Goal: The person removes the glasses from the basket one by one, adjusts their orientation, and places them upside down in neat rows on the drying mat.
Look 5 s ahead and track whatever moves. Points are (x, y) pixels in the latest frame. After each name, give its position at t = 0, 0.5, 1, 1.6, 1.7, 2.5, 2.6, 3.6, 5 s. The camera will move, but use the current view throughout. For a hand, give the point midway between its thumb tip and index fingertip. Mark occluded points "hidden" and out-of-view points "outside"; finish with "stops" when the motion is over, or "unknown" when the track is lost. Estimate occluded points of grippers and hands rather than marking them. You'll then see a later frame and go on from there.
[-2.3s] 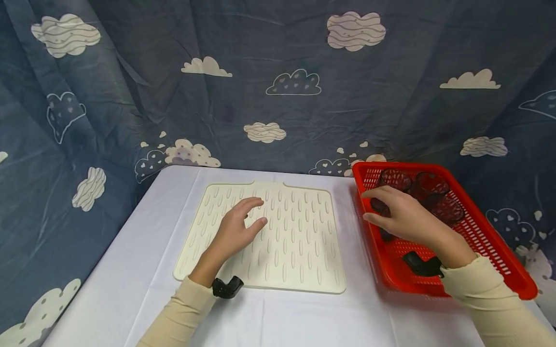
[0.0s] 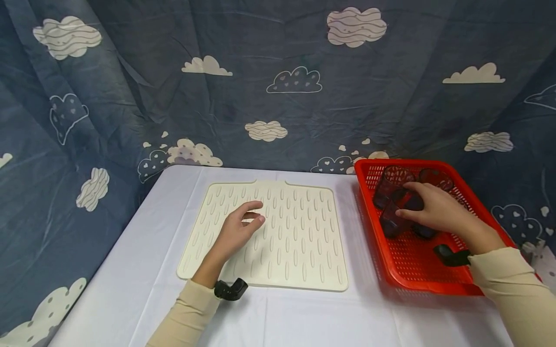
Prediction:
smoky blue drinking glass: (399, 215) (399, 215) (402, 215) (400, 216) (401, 216) (424, 196) (428, 192) (430, 174) (414, 179)
right hand: (406, 199) (407, 203) (404, 206) (400, 206) (401, 207) (434, 188) (441, 183) (446, 159) (426, 160)

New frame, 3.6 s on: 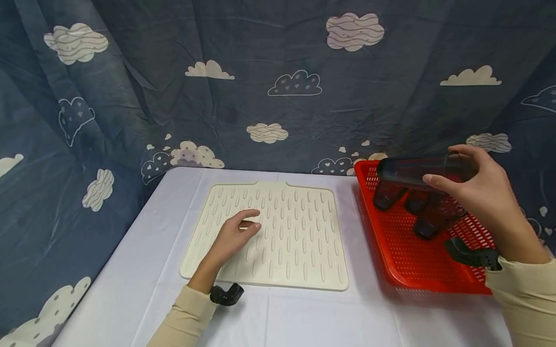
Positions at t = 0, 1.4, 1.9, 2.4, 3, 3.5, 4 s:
smoky blue drinking glass: (424, 171) (407, 173) (386, 170) (376, 170) (364, 171) (346, 181) (323, 193)
right hand: (443, 159) (423, 160) (404, 158) (394, 159) (383, 161) (364, 172) (341, 185)

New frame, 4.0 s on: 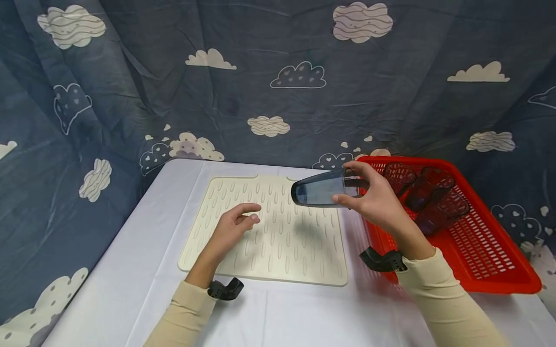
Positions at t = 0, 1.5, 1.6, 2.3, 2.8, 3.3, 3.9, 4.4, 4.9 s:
smoky blue drinking glass: (326, 189) (285, 216) (282, 219) (284, 220) (288, 223) (287, 222) (285, 214) (277, 206) (252, 198)
left hand: (268, 212) (277, 215) (281, 218) (280, 218) (281, 216) (282, 214) (283, 203) (279, 194) (258, 186)
right hand: (344, 181) (308, 207) (307, 210) (310, 212) (310, 223) (306, 229) (303, 221) (294, 215) (300, 214)

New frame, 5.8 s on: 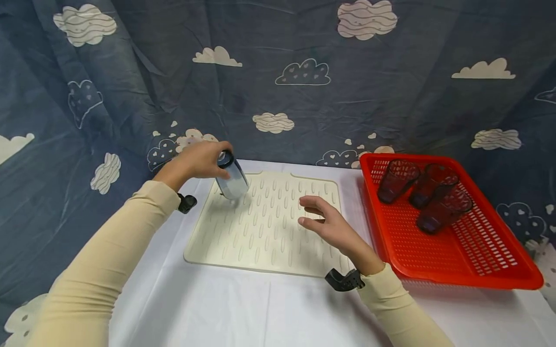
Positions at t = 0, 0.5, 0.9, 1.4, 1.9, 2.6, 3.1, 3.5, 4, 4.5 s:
smoky blue drinking glass: (231, 176) (230, 183) stops
left hand: (240, 165) (241, 170) (243, 174) (245, 176) (244, 175) (243, 173) (235, 172) (253, 178) (271, 196) (282, 204)
right hand: (307, 209) (311, 212) (313, 212) (311, 216) (309, 216) (325, 217) (372, 213) (406, 212) (441, 193) (468, 183)

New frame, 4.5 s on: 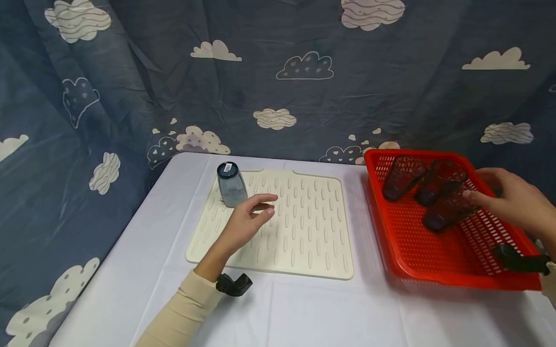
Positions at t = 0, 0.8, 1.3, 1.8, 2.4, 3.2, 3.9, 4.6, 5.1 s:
smoky blue drinking glass: (451, 209) (449, 207) (449, 207) (458, 206) (472, 181) (411, 154) (337, 154) (281, 165) (282, 169)
left hand: (284, 203) (289, 225) (280, 218) (288, 241) (289, 252) (274, 225) (244, 176) (265, 168) (271, 170)
right hand: (478, 181) (459, 195) (459, 197) (469, 195) (503, 165) (429, 141) (353, 144) (303, 157) (305, 161)

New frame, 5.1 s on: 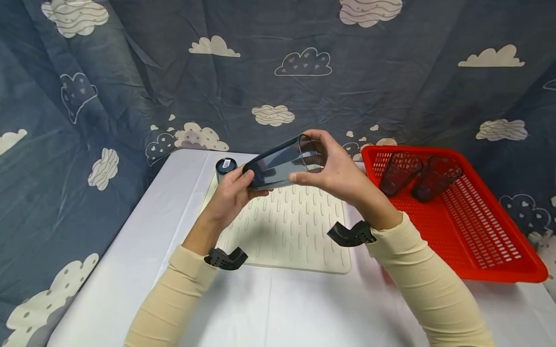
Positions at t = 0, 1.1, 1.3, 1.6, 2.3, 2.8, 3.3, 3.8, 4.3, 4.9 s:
smoky blue drinking glass: (281, 164) (292, 152) (292, 152) (290, 155) (293, 161) (296, 166) (290, 162) (281, 164) (274, 173) (273, 182)
left hand: (270, 165) (280, 140) (284, 138) (291, 139) (304, 147) (309, 152) (304, 145) (295, 148) (287, 159) (286, 168)
right hand: (304, 157) (315, 161) (314, 164) (307, 170) (303, 177) (304, 179) (309, 181) (323, 190) (339, 198) (356, 207)

